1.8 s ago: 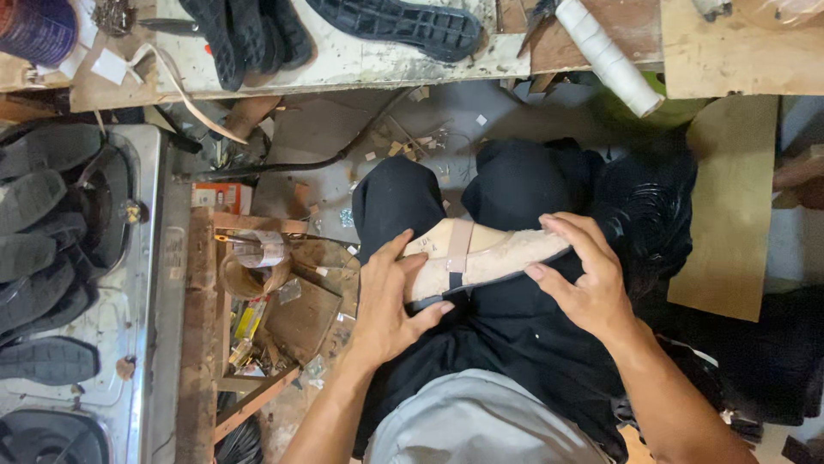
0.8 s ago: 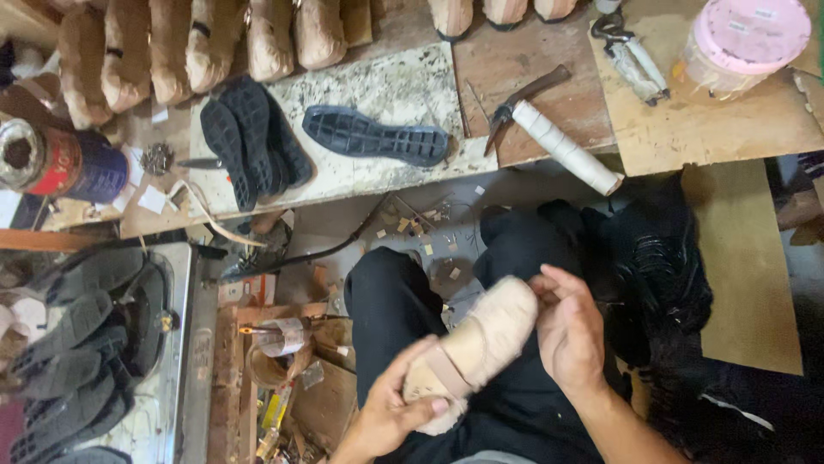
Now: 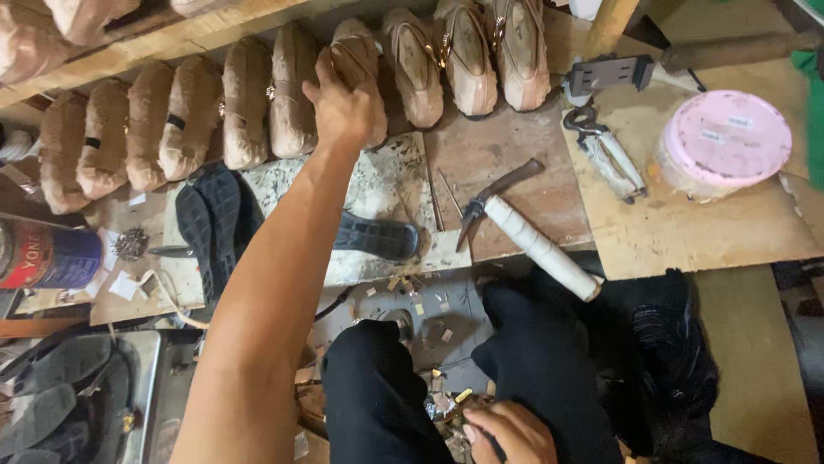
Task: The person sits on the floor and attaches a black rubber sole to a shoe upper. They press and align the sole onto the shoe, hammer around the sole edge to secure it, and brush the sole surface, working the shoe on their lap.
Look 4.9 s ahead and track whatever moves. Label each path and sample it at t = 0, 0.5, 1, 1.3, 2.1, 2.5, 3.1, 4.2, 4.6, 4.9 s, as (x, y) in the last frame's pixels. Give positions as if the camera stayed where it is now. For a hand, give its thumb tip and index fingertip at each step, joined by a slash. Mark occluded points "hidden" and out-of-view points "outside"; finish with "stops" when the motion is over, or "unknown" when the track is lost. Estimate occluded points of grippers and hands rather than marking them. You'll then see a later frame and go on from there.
beige shoe upper on a last: (292, 93) (292, 93) (297, 89) (301, 87) (385, 353) (459, 461) outside (447, 425) (443, 427) (447, 444)
black rubber sole: (198, 235) (198, 235) (198, 235) (198, 235) (198, 235) (198, 235) (198, 235) (187, 210) (192, 211) (455, 305)
left hand: (370, 70)/(316, 18) (390, 76)/(377, 21) (332, 39)/(312, 5) (326, 79)/(273, 36) (370, 416)/(341, 332) (381, 450)/(411, 417) (394, 447)/(412, 429) (371, 396)/(396, 389) (363, 395)/(391, 387) (367, 406)/(393, 395)
right hand: (468, 421)/(467, 406) (445, 415)/(447, 398) (428, 420)/(430, 402) (417, 423)/(415, 397) (453, 403)/(449, 385) (459, 412)/(434, 407) (445, 430)/(434, 416) (213, 288)/(186, 269) (175, 241)/(173, 232) (510, 270)/(507, 263)

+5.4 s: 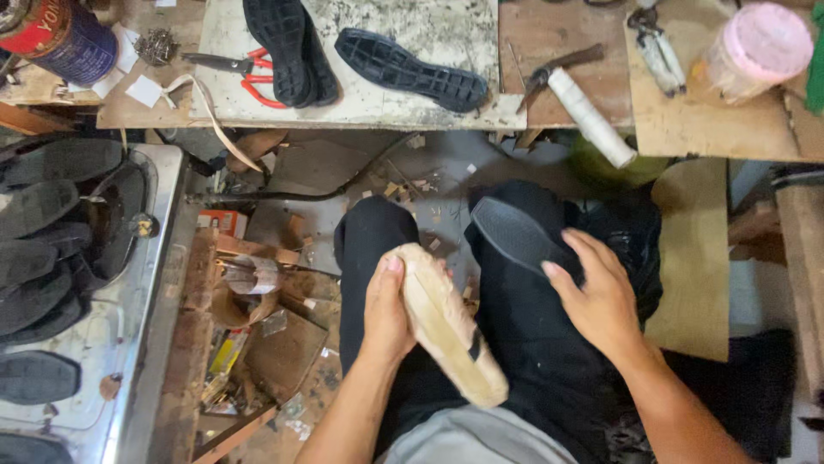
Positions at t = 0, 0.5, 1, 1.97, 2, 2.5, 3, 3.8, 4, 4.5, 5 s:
beige shoe upper on a last: (448, 325) (450, 333) (441, 306) (448, 346) (447, 346) (436, 368) (449, 378) (454, 334) (454, 283) (454, 294) (460, 287)
black rubber sole: (534, 250) (517, 322) (474, 355) (450, 383) (447, 384) (428, 407) (447, 410) (456, 372) (474, 320) (463, 321) (465, 311)
left hand: (396, 263)/(420, 257) (365, 295)/(410, 259) (413, 329)/(428, 269) (416, 343)/(422, 321) (413, 343)/(420, 326) (393, 383)/(386, 372) (415, 391)/(408, 368) (414, 368)/(402, 344) (452, 349)/(438, 315) (445, 288)/(438, 269) (454, 281)/(443, 263)
right hand: (553, 273)/(572, 242) (533, 336)/(521, 320) (487, 363)/(479, 354) (467, 394)/(462, 386) (465, 397)/(461, 388) (448, 415)/(450, 404) (488, 417)/(493, 403) (509, 356)/(520, 309) (488, 289)/(495, 251) (470, 304)/(477, 281) (480, 303)/(488, 285)

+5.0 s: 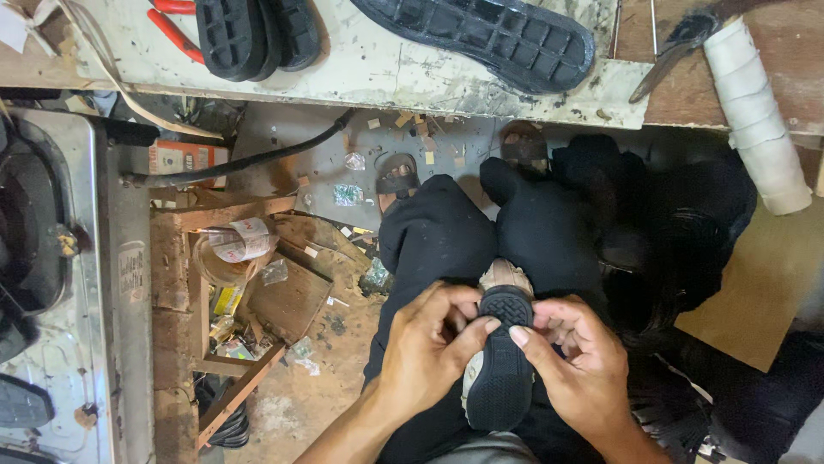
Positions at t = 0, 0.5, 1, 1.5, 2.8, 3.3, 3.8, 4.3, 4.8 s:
beige shoe upper on a last: (497, 322) (492, 356) (490, 399) (472, 405) (450, 425) (447, 423) (468, 445) (498, 444) (475, 462)
black rubber sole: (501, 358) (507, 387) (514, 448) (490, 442) (444, 463) (444, 457) outside (493, 463) outside
left hand: (493, 325)/(480, 298) (501, 371)/(506, 310) (504, 441)/(489, 397) (480, 444)/(469, 420) outside outside/(419, 459) outside/(459, 428) outside/(486, 444) outside/(468, 458)
right hand: (520, 336)/(532, 314) (528, 362)/(538, 338) (508, 426)/(533, 401) (480, 432)/(501, 412) (465, 449)/(494, 441) (473, 446)/(494, 442) outside/(503, 460) (489, 463)/(501, 426) outside

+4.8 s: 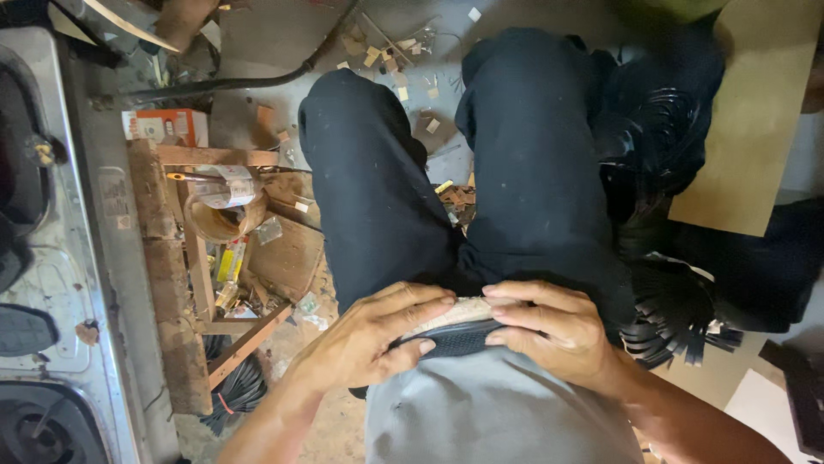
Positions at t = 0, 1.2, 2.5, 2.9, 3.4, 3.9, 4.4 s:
beige shoe upper on a last: (461, 311) (457, 245) (477, 276) (471, 279) (480, 271) (481, 264) (481, 264)
black rubber sole: (461, 339) (419, 253) (502, 262) (500, 270) (514, 263) stops
hammer with white wrapped handle: outside outside outside (597, 245) (597, 299) (590, 248) (588, 255)
left hand: (427, 349)/(451, 300) (390, 260)/(403, 170) (437, 203)/(448, 146) (453, 170)/(459, 159) (483, 170)/(478, 164) (487, 173)/(483, 166) (492, 177)/(480, 163)
right hand: (494, 337)/(499, 308) (512, 261)/(455, 223) outside (575, 200)/(565, 161) (546, 284)/(543, 267) (548, 251)/(538, 241) (560, 256)/(543, 243)

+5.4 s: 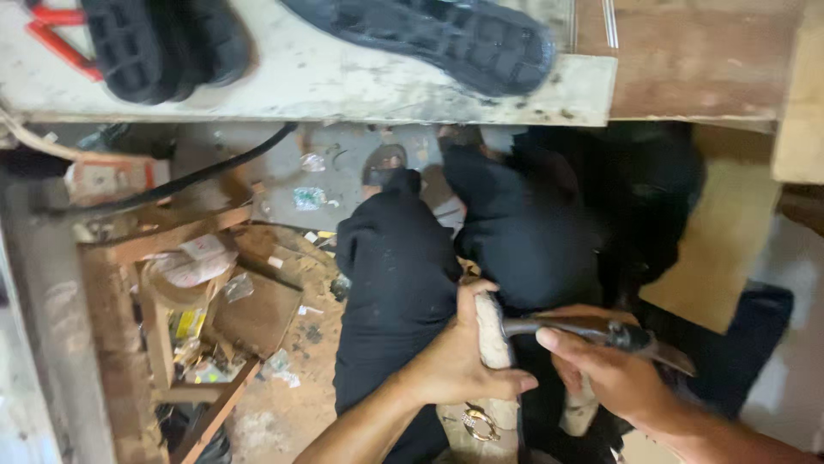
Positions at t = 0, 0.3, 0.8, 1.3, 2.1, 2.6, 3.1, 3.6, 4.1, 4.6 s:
beige shoe upper on a last: (484, 393) (482, 394) outside outside (458, 331) (462, 319) (467, 322) (473, 330) (475, 326) (474, 403)
black rubber sole: (514, 361) (513, 372) outside outside (493, 333) (499, 315) (503, 318) (508, 320) (511, 321) (508, 397)
hammer with white wrapped handle: (587, 351) (579, 342) outside outside outside outside (580, 396) (576, 366) (586, 339) (586, 390)
left hand: (526, 386)/(487, 284) (526, 376)/(500, 270) outside/(547, 450) outside (446, 338)/(500, 345) (452, 326)/(503, 347) (457, 336)/(505, 355) (464, 349)/(510, 359) (477, 344)/(516, 349) (477, 318)/(480, 297)
right hand: (548, 334)/(536, 331) (555, 331)/(533, 317) outside/(574, 445) outside/(590, 435) outside/(554, 441) (515, 444)/(519, 415) (533, 386)/(532, 363) (545, 353)/(543, 333) (546, 326)/(535, 313) (554, 373)/(530, 357)

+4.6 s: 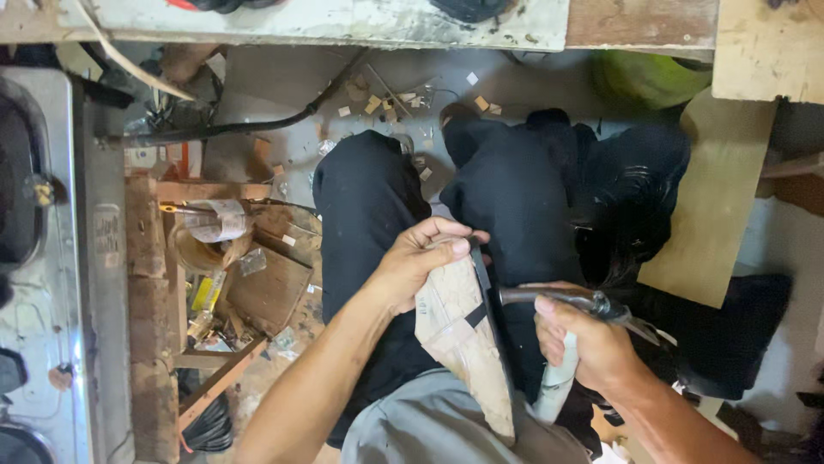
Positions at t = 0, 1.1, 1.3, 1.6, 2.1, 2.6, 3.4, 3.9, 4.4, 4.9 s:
beige shoe upper on a last: (461, 329) (465, 333) (462, 337) (453, 307) (455, 314) (456, 290) (460, 397) (431, 302) (459, 279) (463, 290)
black rubber sole: (493, 322) (497, 328) (495, 331) (488, 302) (492, 300) (491, 286) (504, 400) (468, 289) (489, 278) (494, 292)
hammer with white wrapped handle: (569, 325) (577, 321) (568, 321) (573, 295) (582, 304) (581, 303) (569, 392) (498, 397) (573, 377) (575, 370)
left hand: (464, 249)/(468, 233) (486, 256)/(484, 254) (486, 259)/(484, 256) (463, 222)/(473, 225) (488, 259)/(480, 260) (477, 307)/(480, 249) (481, 438)/(472, 374) (403, 297)/(451, 295) (447, 290)/(476, 281) (452, 304)/(474, 291)
right hand: (538, 309)/(517, 300) (526, 311)/(518, 300) (533, 304)/(521, 290) (548, 276)/(528, 263) (536, 295)/(521, 287) (562, 302)/(534, 280) (517, 438)/(523, 325) (483, 412)/(472, 375) (538, 375)/(530, 350) (542, 368)/(533, 348)

